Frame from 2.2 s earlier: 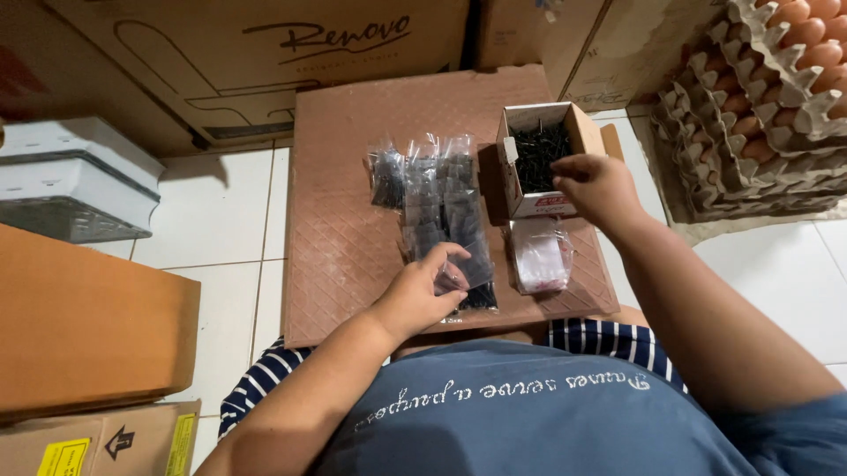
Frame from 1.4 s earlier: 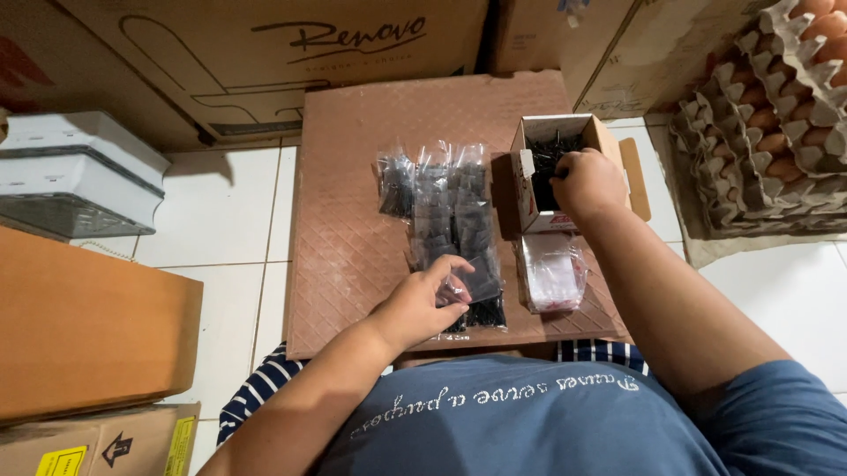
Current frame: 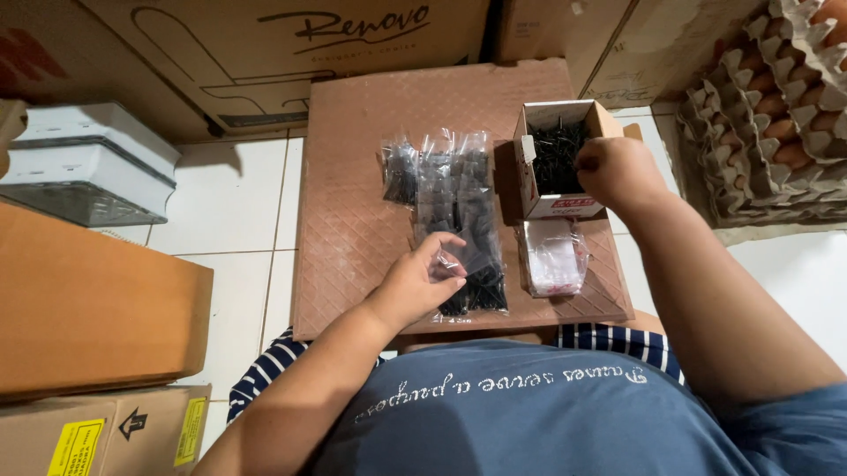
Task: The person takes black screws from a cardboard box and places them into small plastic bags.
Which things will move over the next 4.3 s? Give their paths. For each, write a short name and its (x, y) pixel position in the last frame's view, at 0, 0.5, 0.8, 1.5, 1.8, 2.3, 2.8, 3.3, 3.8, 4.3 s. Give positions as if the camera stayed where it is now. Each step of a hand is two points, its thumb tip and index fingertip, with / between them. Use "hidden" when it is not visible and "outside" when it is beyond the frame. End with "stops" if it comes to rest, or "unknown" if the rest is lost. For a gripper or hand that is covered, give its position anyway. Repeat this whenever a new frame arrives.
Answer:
small clear plastic bag: (446, 262) (464, 265) (470, 269) (478, 267) (482, 266) (488, 254) (491, 255) (489, 256) (479, 240) (467, 231)
pinch of black screws: (580, 167) (521, 244) (512, 255) (497, 268) (485, 270) (484, 266) (483, 267) (483, 266) hidden hidden
left hand: (459, 284)/(461, 243) (476, 286)/(481, 241) (481, 291)/(491, 247) (488, 286)/(494, 246) (494, 284)/(502, 244) (479, 264)/(489, 245) (469, 245)/(485, 241) (469, 244)/(485, 239) (458, 235)/(474, 224) (443, 225)/(458, 218)
right hand: (582, 173)/(580, 162) (543, 244)/(535, 229) (531, 255)/(519, 243) (512, 265)/(509, 256) (495, 275)/(500, 261) (527, 257)/(510, 259) (512, 283)/(506, 261) (512, 278)/(504, 262) (517, 253)/(501, 243) (558, 165)/(555, 154)

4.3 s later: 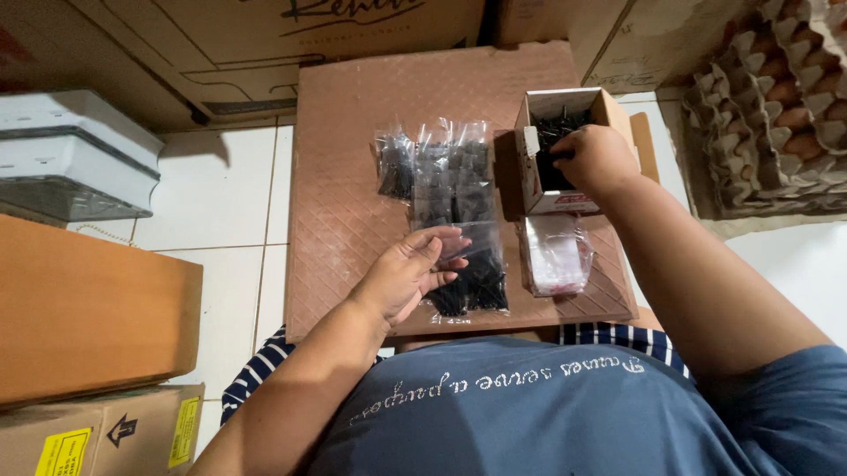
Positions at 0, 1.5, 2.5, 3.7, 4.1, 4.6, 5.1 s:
small clear plastic bag: (464, 243) (466, 241) (469, 252) (478, 271) (480, 279) (486, 264) (469, 255)
pinch of black screws: hidden (591, 155) (526, 255) (502, 271) (491, 283) hidden hidden
left hand: (439, 238)/(454, 229) (444, 243)/(460, 232) (446, 250)/(465, 235) (467, 263)/(477, 246) (477, 267)/(484, 252) (463, 256)/(471, 244) (446, 250)/(454, 242)
right hand: (560, 165)/(556, 153) (604, 166)/(608, 165) (549, 269)/(558, 259) (501, 280)/(512, 268) (496, 291)/(501, 278) (532, 257)/(531, 243) (560, 159)/(564, 145)

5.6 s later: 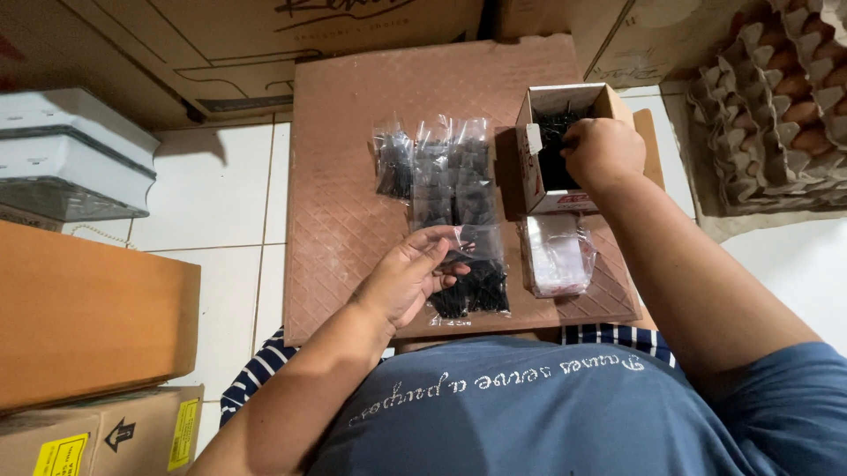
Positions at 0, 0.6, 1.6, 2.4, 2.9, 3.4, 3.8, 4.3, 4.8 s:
small clear plastic bag: (468, 245) (470, 246) (472, 243) (466, 240) (470, 243) (482, 265) (489, 277) stops
pinch of black screws: hidden hidden hidden (573, 165) (525, 235) (505, 265) (503, 276) (502, 277) (500, 285)
left hand: (446, 240)/(454, 232) (445, 242)/(454, 233) (443, 240)/(453, 231) (442, 237)/(451, 228) (446, 243)/(456, 230) (468, 258)/(476, 246) (476, 271)/(482, 257) stops
right hand: (571, 147)/(567, 140) (557, 158)/(567, 147) (575, 142)/(572, 132) (578, 171)/(581, 158) (544, 241)/(538, 226) (527, 270)/(524, 259) (527, 285)/(518, 273) (525, 281)/(520, 270) (512, 285)/(515, 273)

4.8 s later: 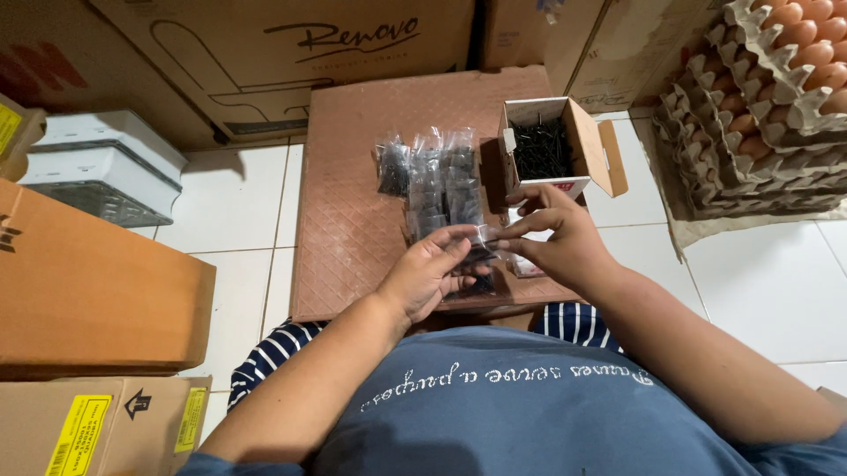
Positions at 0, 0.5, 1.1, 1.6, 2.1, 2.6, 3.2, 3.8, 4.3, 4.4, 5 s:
small clear plastic bag: (478, 246) (476, 246) (464, 233) (461, 231) (462, 231) (461, 231) (456, 231) (460, 244) (479, 255) (479, 256) (472, 257)
pinch of black screws: hidden hidden hidden hidden hidden (556, 158) (566, 167) (508, 237) (494, 248) stops
left hand: (467, 240)/(474, 229) (467, 241)/(473, 231) (442, 228)/(451, 222) (441, 225)/(449, 219) (441, 226)/(450, 221) (441, 228)/(450, 221) (436, 227)/(445, 219) (447, 236)/(457, 228) (467, 249)/(476, 239) (469, 250)/(478, 240) (460, 247)/(466, 240)
right hand: (495, 247)/(496, 234) (495, 248)/(497, 243) (547, 155)/(543, 143) (540, 158)/(536, 157) (563, 160)/(553, 155) (563, 156)/(559, 148) (583, 167)/(576, 156) (533, 238)/(532, 225) (500, 253)/(504, 247) (495, 255)/(501, 250) (516, 246)/(519, 233)

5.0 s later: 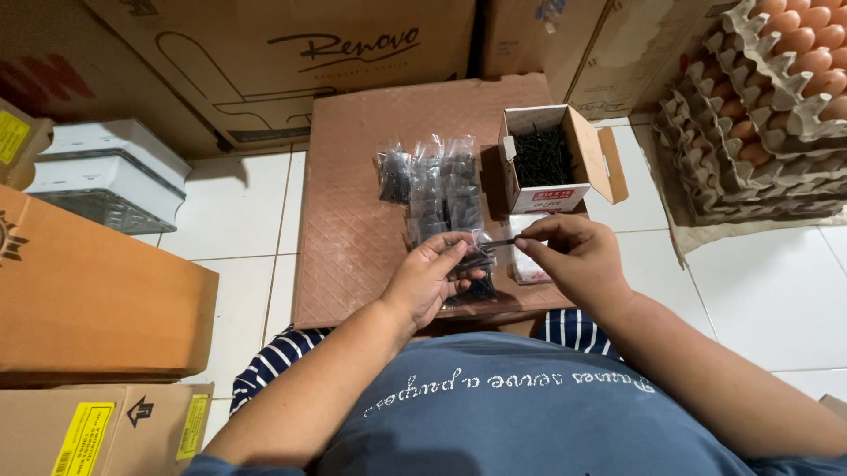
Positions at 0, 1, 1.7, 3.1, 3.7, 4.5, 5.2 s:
small clear plastic bag: (476, 254) (480, 249) (478, 252) (461, 237) stops
left hand: (465, 244)/(470, 238) (466, 244)/(475, 236) (465, 247)/(474, 235) (433, 232)/(444, 226) stops
right hand: (520, 242)/(523, 229) (500, 251)/(510, 238) (511, 250)/(510, 237) (529, 160)/(529, 149) (523, 161)/(526, 156) (536, 151)/(545, 140) (527, 168)/(522, 166)

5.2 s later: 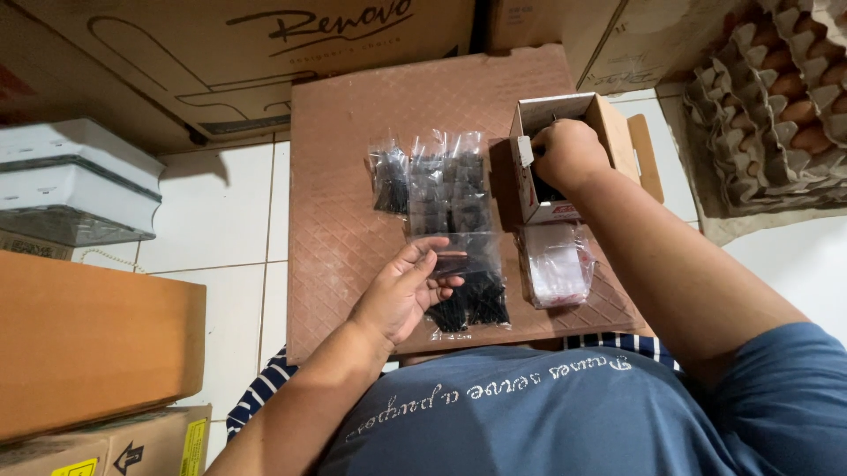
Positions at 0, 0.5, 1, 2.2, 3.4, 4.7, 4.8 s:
small clear plastic bag: (464, 254) (459, 253) (466, 266) (476, 284) (477, 292) (457, 266) (457, 266)
pinch of black screws: hidden (545, 143) (513, 270) (537, 277) (491, 296) hidden hidden
left hand: (434, 252)/(444, 242) (427, 253)/(437, 241) (439, 263)/(451, 251) (457, 284)/(465, 265) (468, 288)/(474, 267) (433, 268)/(437, 252) (432, 269)/(437, 253)
right hand: (538, 159)/(532, 156) (559, 152)/(562, 141) (539, 274)/(533, 263) (563, 294)/(550, 271) (503, 303)/(503, 290) (555, 170)/(556, 156) (554, 169)/(555, 157)

